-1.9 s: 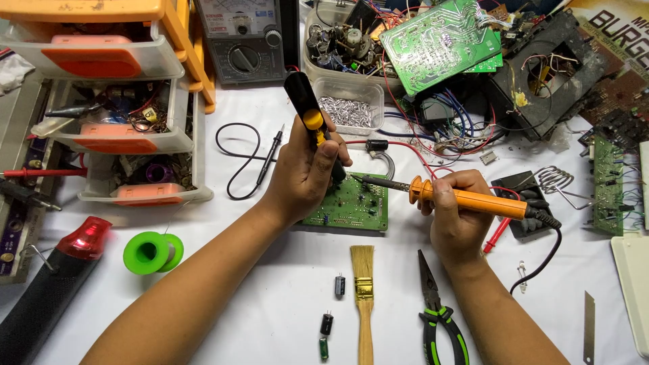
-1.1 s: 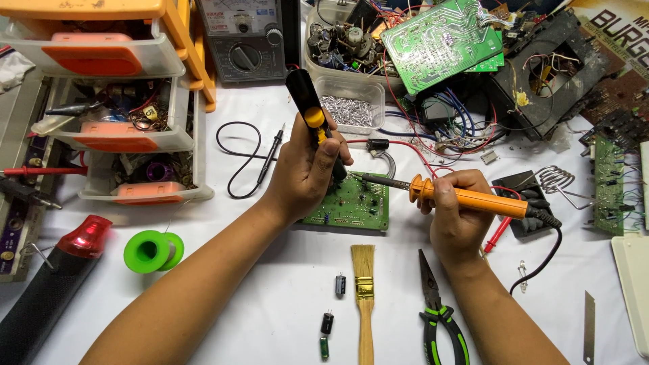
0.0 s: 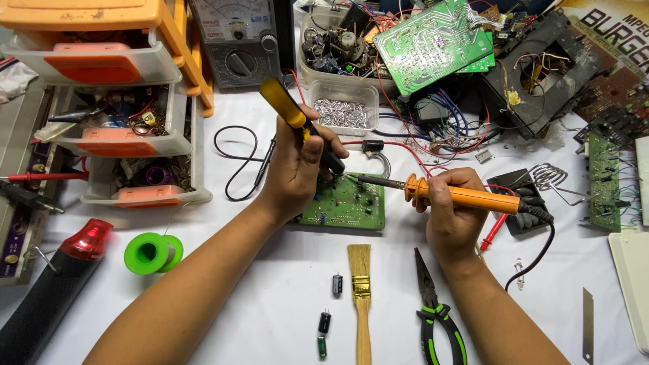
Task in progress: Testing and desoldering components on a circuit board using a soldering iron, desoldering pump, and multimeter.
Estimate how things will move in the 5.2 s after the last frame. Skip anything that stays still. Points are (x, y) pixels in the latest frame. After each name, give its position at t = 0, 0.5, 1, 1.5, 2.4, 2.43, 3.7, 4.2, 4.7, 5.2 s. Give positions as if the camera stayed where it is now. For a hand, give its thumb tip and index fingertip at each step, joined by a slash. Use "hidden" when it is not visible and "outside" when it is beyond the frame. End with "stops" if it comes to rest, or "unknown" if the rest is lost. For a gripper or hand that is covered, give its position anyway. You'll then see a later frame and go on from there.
black and yellow desoldering pump: (304, 127) (252, 79) (300, 36) (314, 23) (317, 51) (317, 49) (293, 131) (288, 127) (281, 141) (283, 144)
orange soldering iron: (436, 192) (447, 190) (453, 193) (456, 190) (454, 191) (455, 190) (434, 194) (443, 194) (447, 195) (437, 196)
left hand: (314, 140)/(319, 120) (277, 95)/(276, 69) outside/(305, 33) (336, 16)/(333, 12) (313, 36)/(332, 51) (319, 37)/(331, 45) (300, 146)/(305, 124) (305, 138)/(300, 116) (298, 149)/(290, 127) (301, 159)/(297, 130)
right hand: (441, 179)/(434, 185) (450, 179)/(449, 186) (454, 181)/(450, 187) (457, 179)/(454, 186) (457, 179)/(449, 185) (458, 179)/(450, 185) (443, 184)/(434, 189) (448, 185)/(440, 187) (450, 185)/(444, 188) (444, 185)/(436, 188)

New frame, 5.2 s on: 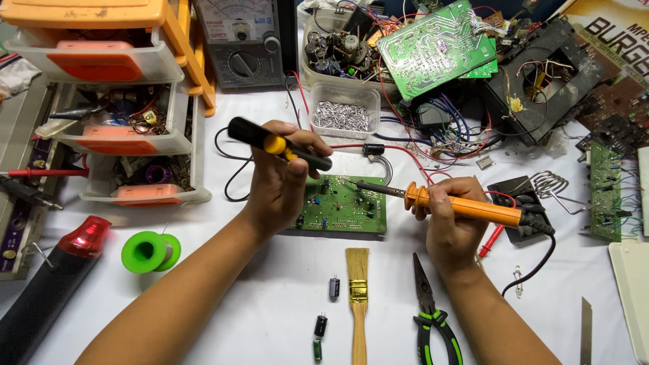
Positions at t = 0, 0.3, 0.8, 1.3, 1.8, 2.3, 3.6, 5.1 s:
black and yellow desoldering pump: (281, 146) (302, 127) (284, 132) (286, 135) (293, 138) (293, 137) (292, 136) (288, 135)
left hand: (299, 162)/(295, 132) (316, 149)/(315, 105) (293, 149)/(292, 105) (300, 153)/(296, 110) (307, 155)/(305, 112) (306, 155)/(305, 111) (306, 152)/(304, 109) (299, 152)/(296, 108)
right hand: (443, 191)/(435, 193) (440, 188)/(432, 189) (437, 188)/(427, 191) (434, 192)/(426, 196) (433, 193)/(426, 195) (432, 192)/(426, 195) (428, 196)/(421, 198) (429, 196)/(422, 200)

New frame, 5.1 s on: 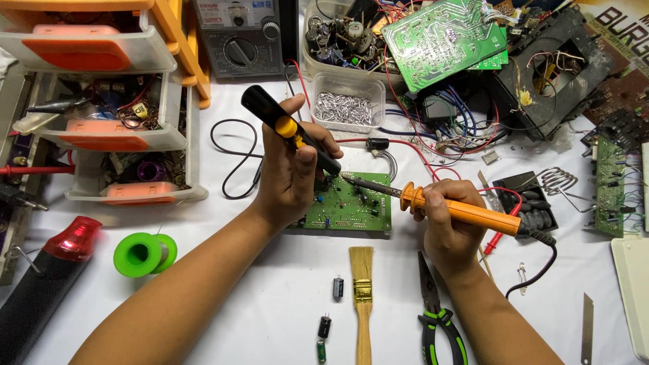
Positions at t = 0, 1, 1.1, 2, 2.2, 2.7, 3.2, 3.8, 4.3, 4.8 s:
black and yellow desoldering pump: (292, 132) (302, 131) (303, 131) (306, 57) (336, 24) (343, 18) (273, 99) (242, 152) (182, 195) (161, 211)
orange soldering iron: (432, 203) (432, 202) (433, 203) (464, 203) (468, 210) (464, 208) (457, 203) (456, 200) (585, 200) outside
left hand: (305, 151)/(300, 101) (314, 152)/(314, 104) (316, 153)/(316, 106) (275, 41)/(317, 64) outside/(338, 35) outside/(353, 20) (277, 112)/(283, 70) (261, 172)/(271, 144) (182, 213)/(203, 168) (161, 236)/(180, 185)
right hand: (439, 196)/(431, 198) (439, 194)/(432, 199) (439, 196)/(431, 198) (462, 187)/(456, 195) (461, 191)/(454, 198) (455, 192)/(447, 199) (456, 188)/(441, 192) (459, 185)/(449, 191) (579, 180)/(578, 190) outside

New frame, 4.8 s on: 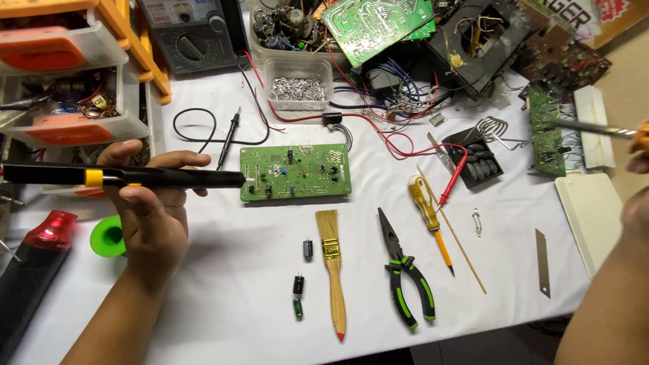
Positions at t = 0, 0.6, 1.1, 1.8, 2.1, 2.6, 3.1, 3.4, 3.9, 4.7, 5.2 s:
black and yellow desoldering pump: (124, 177) (122, 181) (121, 183) (142, 196) (140, 198) (141, 195) (148, 194) (150, 194) (154, 192) (236, 226) (160, 123)
orange soldering iron: (634, 136) (581, 140) (562, 159) stops
red multimeter probe: (453, 181) (453, 181) (453, 181) (455, 178) (451, 171) (432, 238) (427, 247) (428, 264) stops
left hand: (124, 193)/(141, 159) (120, 197)/(137, 161) (121, 197)/(136, 161) (155, 214)/(161, 171) (157, 216)/(164, 176) (156, 216)/(165, 177) (161, 213)/(171, 177) (163, 211)/(175, 175) (166, 215)/(178, 176) (239, 226)/(248, 202) (194, 141)/(202, 106)
right hand: outside/(636, 130) (597, 123)/(597, 136) (569, 143)/(566, 151) (447, 178)/(453, 193) (445, 181)/(455, 181) (421, 248)/(424, 223) (423, 265)/(420, 232) (453, 231)/(443, 242) (366, 190)/(363, 181) (372, 176)/(367, 170) (372, 173)/(366, 166)

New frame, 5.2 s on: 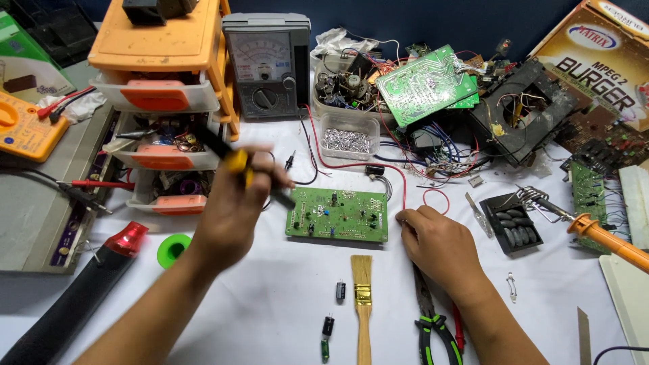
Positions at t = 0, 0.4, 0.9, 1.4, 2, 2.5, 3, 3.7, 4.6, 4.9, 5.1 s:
black and yellow desoldering pump: (243, 165) (332, 57) (334, 74) (338, 77) (349, 82) (342, 89) (355, 84) (347, 76) (337, 85) (328, 80) (325, 87)
left hand: (267, 182)/(277, 154) (347, 62)/(345, 49) (319, 46)/(342, 74) (334, 60)/(347, 73) (352, 74)/(359, 87) (341, 74)/(351, 87) (360, 80)/(366, 89) (362, 79)/(361, 73) (339, 70)/(348, 78) (303, 63)/(335, 85) (302, 55)/(327, 91)

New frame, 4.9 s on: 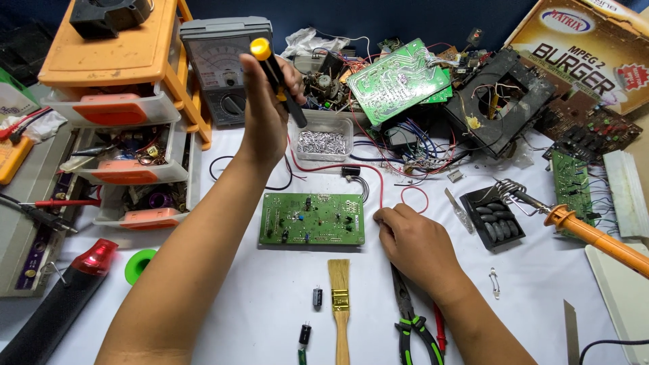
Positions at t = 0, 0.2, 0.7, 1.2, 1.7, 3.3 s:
black and yellow desoldering pump: (280, 83) (277, 91) (288, 89) (284, 87) (285, 87) (233, 300)
left hand: (247, 67)/(291, 88) (245, 59)/(283, 94) (280, 69)/(295, 89) (262, 64)/(287, 85) (273, 67)/(289, 83) (216, 322)/(237, 324)
right hand: (386, 227)/(379, 220) (386, 228)/(379, 222) (386, 228)/(378, 221) (388, 228)/(379, 222) (386, 228)/(379, 222) (440, 270)/(439, 260)

